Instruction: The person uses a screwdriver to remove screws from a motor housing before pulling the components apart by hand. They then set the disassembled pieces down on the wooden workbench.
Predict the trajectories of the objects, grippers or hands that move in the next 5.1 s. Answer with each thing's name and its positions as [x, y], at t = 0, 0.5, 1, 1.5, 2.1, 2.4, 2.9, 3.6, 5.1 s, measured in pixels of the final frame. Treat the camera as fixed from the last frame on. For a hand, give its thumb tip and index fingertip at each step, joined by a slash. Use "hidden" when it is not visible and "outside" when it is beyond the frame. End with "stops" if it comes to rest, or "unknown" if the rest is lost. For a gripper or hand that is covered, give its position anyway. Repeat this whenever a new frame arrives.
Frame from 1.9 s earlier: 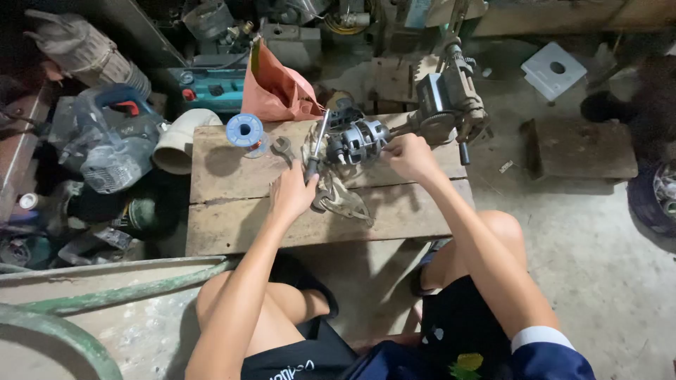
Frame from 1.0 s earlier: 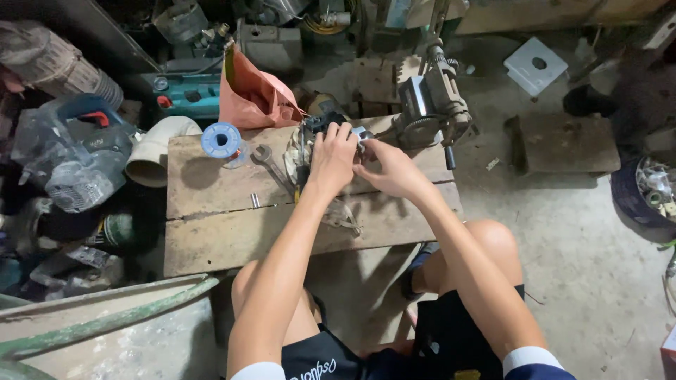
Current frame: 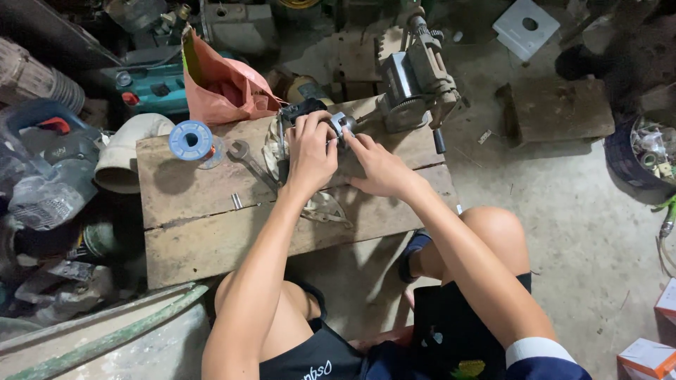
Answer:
left hand: [336, 141]/[332, 138] [337, 142]/[334, 137] [331, 143]/[331, 139] [333, 145]/[332, 137] [334, 141]/[333, 141] [336, 140]/[336, 142] [339, 144]/[335, 137] [329, 150]/[320, 149] [310, 138]/[296, 143]
right hand: [352, 183]/[346, 127] [352, 178]/[347, 127] [343, 156]/[344, 111] [344, 155]/[348, 108] [343, 155]/[347, 107] [341, 153]/[346, 108] [347, 156]/[350, 107] [345, 157]/[349, 108] [345, 162]/[351, 109]

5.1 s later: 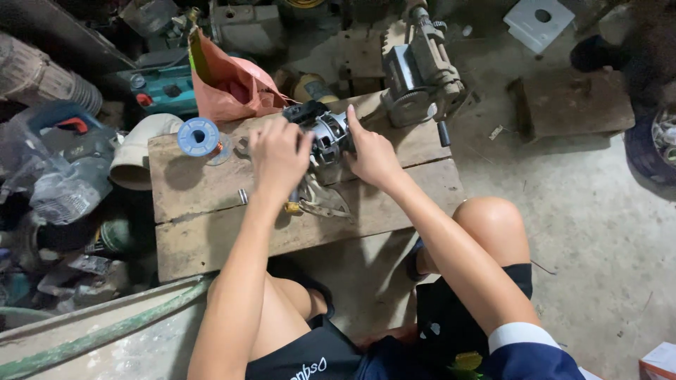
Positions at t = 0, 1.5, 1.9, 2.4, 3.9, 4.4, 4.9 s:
screwdriver with black and yellow handle: [296, 192] [265, 150] [250, 139] [260, 164] [271, 169] stops
silver and black electric motor: [328, 134] [305, 143] [310, 141] [324, 129] stops
left hand: [313, 133]/[300, 138] [271, 157]/[263, 158] [251, 148]/[251, 139] [262, 178]/[253, 168] [270, 182]/[264, 174] stops
right hand: [348, 156]/[354, 103] [308, 158]/[318, 121] [309, 159]/[328, 110] [318, 141]/[348, 113] [327, 141]/[348, 105] stops

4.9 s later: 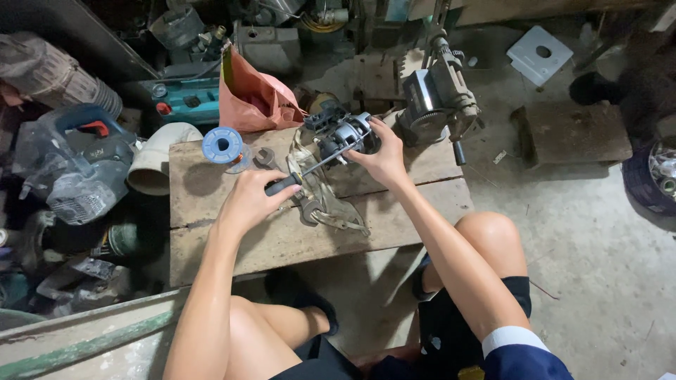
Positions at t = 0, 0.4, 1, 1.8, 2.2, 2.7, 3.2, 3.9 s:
left hand: [297, 188]/[288, 180] [291, 197]/[282, 185] [300, 200]/[292, 189] [289, 194]/[274, 182] [267, 169]/[270, 180] [263, 176]/[277, 191] [271, 177]/[284, 201] [276, 172]/[273, 186]

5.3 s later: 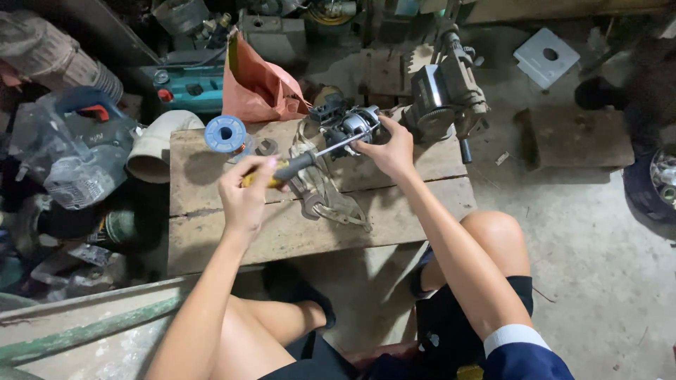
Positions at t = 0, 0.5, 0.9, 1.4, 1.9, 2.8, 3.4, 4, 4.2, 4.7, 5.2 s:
screwdriver with black and yellow handle: [311, 157] [313, 162] [317, 159] [313, 171] [327, 179] [311, 170] [325, 169] [313, 167] [319, 177] [327, 174] [317, 168]
left hand: [273, 160]/[279, 160] [283, 182]/[289, 183] [277, 194]/[294, 164] [283, 179]/[293, 188] [313, 205]/[304, 188] [269, 170]/[283, 190] [300, 198]/[307, 188] [265, 166]/[282, 174] [290, 184]/[306, 209] [313, 197]/[305, 182] [306, 193]/[290, 180]
right hand: [355, 144]/[379, 116] [357, 143]/[378, 115] [358, 146]/[378, 115] [359, 145]/[379, 116] [366, 150]/[384, 120] [361, 150]/[381, 120] [363, 146]/[386, 118] stops

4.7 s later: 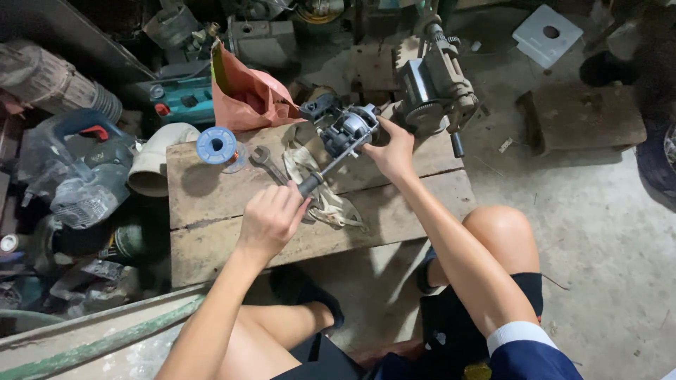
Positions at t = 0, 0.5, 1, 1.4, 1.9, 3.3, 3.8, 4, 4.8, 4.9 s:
screwdriver with black and yellow handle: [318, 177] [309, 172] [316, 172] [314, 169] [313, 162] [306, 158] [308, 161] [308, 163] [311, 160] [315, 165]
left hand: [305, 202]/[296, 187] [300, 197]/[283, 186] [280, 181]/[301, 205] [289, 182]/[297, 192] [283, 192]/[288, 171] [292, 179]/[276, 169] [282, 176]/[287, 192] [289, 193]/[284, 171] [276, 166]/[293, 176] [291, 177]/[309, 190]
right hand: [363, 145]/[378, 116] [359, 144]/[375, 116] [361, 142]/[373, 109] [357, 144]/[372, 108] [356, 146]/[372, 109] [361, 142]/[369, 116] [363, 142]/[369, 109] stops

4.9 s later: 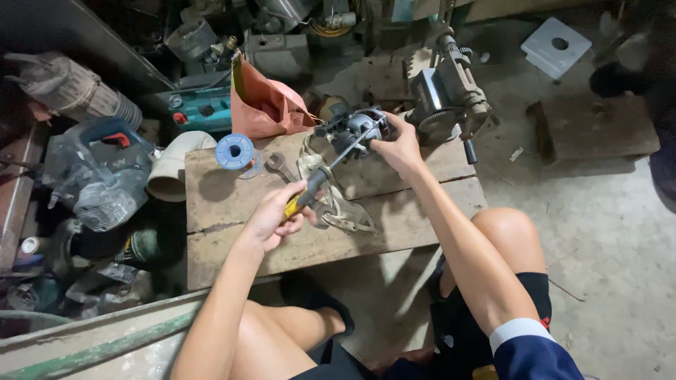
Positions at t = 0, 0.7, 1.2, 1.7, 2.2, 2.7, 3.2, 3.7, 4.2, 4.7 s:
screwdriver with black and yellow handle: [325, 171] [308, 157] [322, 181] [321, 175] [319, 169] [327, 179] [328, 175] [313, 180] [306, 183] [301, 171]
silver and black electric motor: [360, 130] [354, 138] [358, 136] [354, 138] [357, 137] [361, 138] [359, 138] [357, 141] [347, 137] [348, 135]
left hand: [302, 182]/[319, 195] [269, 177]/[262, 159] [300, 193]/[303, 208] [303, 187]/[304, 186] [282, 166]/[288, 175] [298, 184]/[313, 206] [313, 199]/[314, 195] [302, 197]/[293, 199] [288, 192]/[299, 210] [280, 190]/[280, 188]
right hand: [373, 144]/[378, 115] [366, 153]/[370, 118] [370, 151]/[376, 119] [367, 153]/[375, 123] [370, 151]/[378, 123] [373, 151]/[380, 126] [368, 152]/[381, 123] [366, 154]/[379, 131] [357, 150]/[372, 120] [357, 148]/[374, 118]

